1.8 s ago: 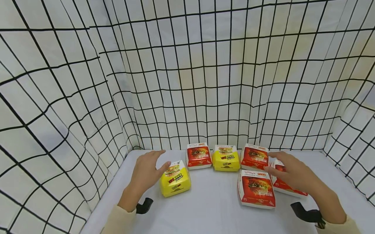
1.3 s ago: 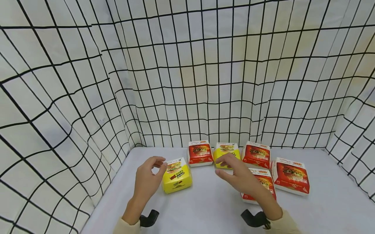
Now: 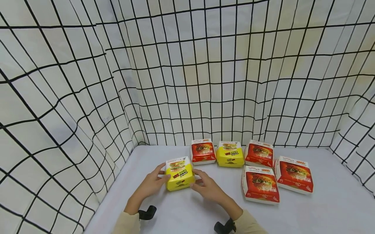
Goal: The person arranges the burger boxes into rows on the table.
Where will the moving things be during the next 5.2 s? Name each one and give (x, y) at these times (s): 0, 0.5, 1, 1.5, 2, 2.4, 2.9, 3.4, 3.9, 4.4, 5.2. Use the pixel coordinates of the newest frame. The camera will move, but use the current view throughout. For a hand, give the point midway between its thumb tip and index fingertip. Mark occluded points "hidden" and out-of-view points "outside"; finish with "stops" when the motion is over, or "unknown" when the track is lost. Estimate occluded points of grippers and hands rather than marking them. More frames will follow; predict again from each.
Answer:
yellow burger box: (180, 174) (178, 178) (178, 182) (186, 182) stops
left hand: (161, 168) (162, 172) (161, 174) (169, 173) (169, 172) (170, 172) (175, 178) (172, 177) stops
right hand: (183, 176) (183, 179) (183, 182) (193, 175) (192, 178) (192, 180) (190, 174) (190, 176) (191, 177) (192, 172) (191, 172)

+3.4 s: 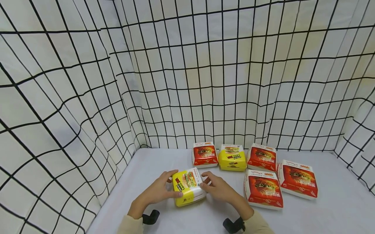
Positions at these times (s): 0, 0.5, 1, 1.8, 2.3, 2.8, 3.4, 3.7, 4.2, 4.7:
left hand: (174, 180) (172, 179) (172, 178) (173, 181) (172, 180) (171, 179) (169, 176) (167, 174) (169, 175) (171, 176)

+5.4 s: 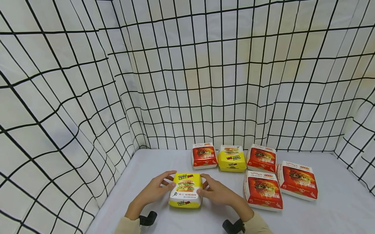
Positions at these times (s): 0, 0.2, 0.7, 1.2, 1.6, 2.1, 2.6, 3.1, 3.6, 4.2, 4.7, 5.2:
red and white burger box: (204, 156) (204, 156) (204, 156) (204, 156) (204, 156) (204, 156) (204, 156) (202, 156) (200, 157) (195, 158) stops
left hand: (170, 177) (170, 177) (170, 177) (168, 173) (170, 168) (176, 154) (184, 151) (188, 153) (186, 154) (181, 155) stops
right hand: (191, 183) (191, 183) (191, 183) (194, 179) (193, 173) (194, 161) (194, 151) (197, 154) (196, 157) (192, 159) (195, 151) (195, 154)

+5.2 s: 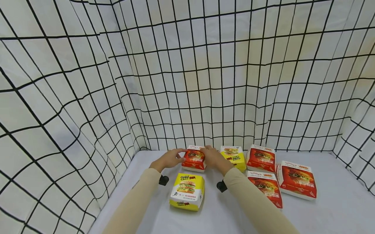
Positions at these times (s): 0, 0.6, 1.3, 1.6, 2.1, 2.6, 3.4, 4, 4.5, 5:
right hand: (195, 155) (193, 158) (195, 158) (194, 160) (194, 163) (194, 161) (193, 154) stops

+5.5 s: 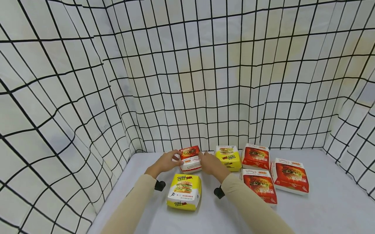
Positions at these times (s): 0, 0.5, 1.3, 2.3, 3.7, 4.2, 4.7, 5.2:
red and white burger box: (259, 186) (259, 186) (259, 186) (259, 186) (259, 186) (259, 187) (255, 187) (248, 189)
left hand: (176, 158) (176, 157) (176, 157) (169, 157) (233, 179) (238, 185) (236, 185) (231, 184)
right hand: (192, 158) (192, 159) (191, 160) (193, 160) (250, 167) (255, 170) (251, 175) (246, 177)

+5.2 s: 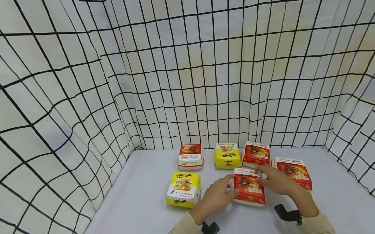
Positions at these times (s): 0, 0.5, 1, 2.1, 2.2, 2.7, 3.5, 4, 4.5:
red and white burger box: (248, 187) (245, 187) (244, 187) (244, 187) (244, 188) (243, 187) (241, 186) stops
left hand: (230, 182) (226, 181) (224, 179) (231, 183) (231, 184) (230, 185) (224, 181) (222, 179) (220, 178)
right hand: (246, 175) (244, 177) (244, 179) (237, 168) (237, 170) (237, 173) (241, 177) stops

